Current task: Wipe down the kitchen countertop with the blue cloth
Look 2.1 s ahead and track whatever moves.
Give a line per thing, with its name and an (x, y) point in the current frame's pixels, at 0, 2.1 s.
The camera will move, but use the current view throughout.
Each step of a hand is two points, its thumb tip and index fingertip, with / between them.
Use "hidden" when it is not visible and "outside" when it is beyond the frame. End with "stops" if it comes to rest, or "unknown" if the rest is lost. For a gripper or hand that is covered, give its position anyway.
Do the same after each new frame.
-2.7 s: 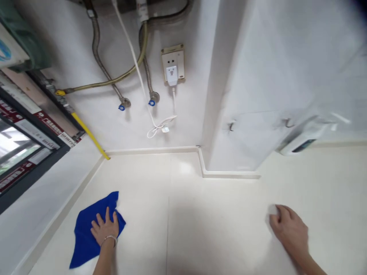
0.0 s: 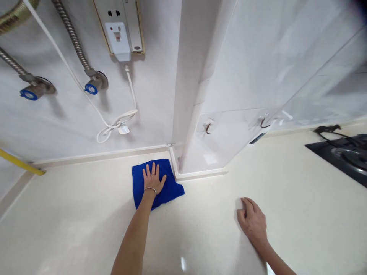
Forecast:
blue cloth: (156, 184) outside
left hand: (165, 175)/(158, 165) (76, 270)/(56, 265)

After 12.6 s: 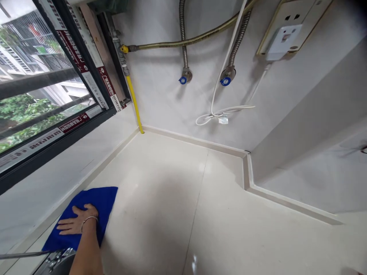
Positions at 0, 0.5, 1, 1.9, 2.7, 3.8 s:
blue cloth: (83, 218) (92, 205) (148, 172) (243, 239) (176, 250) (243, 248)
left hand: (85, 204)/(75, 208) (97, 191)/(86, 196) (152, 164)/(145, 160) (256, 237)/(252, 214) (181, 236)/(181, 219) (256, 244)/(251, 221)

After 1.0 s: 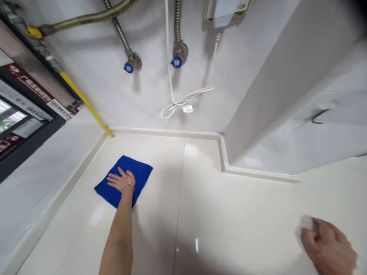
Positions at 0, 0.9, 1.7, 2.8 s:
blue cloth: (124, 182) (225, 223) (164, 258) (226, 231)
left hand: (127, 172)/(118, 169) (236, 217)/(229, 197) (168, 242)/(165, 224) (236, 224)/(230, 203)

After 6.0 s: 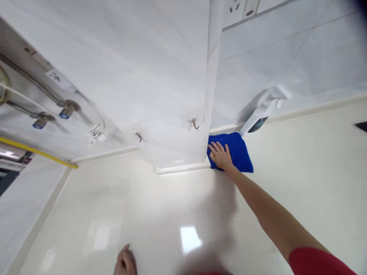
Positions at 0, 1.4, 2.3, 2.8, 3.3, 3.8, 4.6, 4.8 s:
blue cloth: (229, 152) (196, 262) outside outside outside outside outside outside
right hand: (211, 153)/(208, 145) (179, 260)/(176, 239) outside outside outside outside outside outside

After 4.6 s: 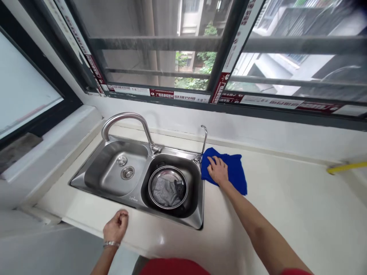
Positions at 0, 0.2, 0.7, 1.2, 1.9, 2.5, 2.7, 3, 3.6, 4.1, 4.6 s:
blue cloth: (224, 170) (225, 183) (229, 240) (230, 220) (231, 230) (221, 183) (220, 174) (220, 167) (219, 179) (217, 199) (220, 173)
right hand: (211, 166)/(208, 157) (209, 179)/(206, 169) (211, 231)/(208, 215) (214, 209)/(215, 196) (216, 220)/(213, 204) (204, 176)/(204, 170) (205, 167)/(205, 161) (204, 162)/(204, 156) (202, 179)/(203, 173) (202, 197)/(201, 193) (205, 167)/(209, 158)

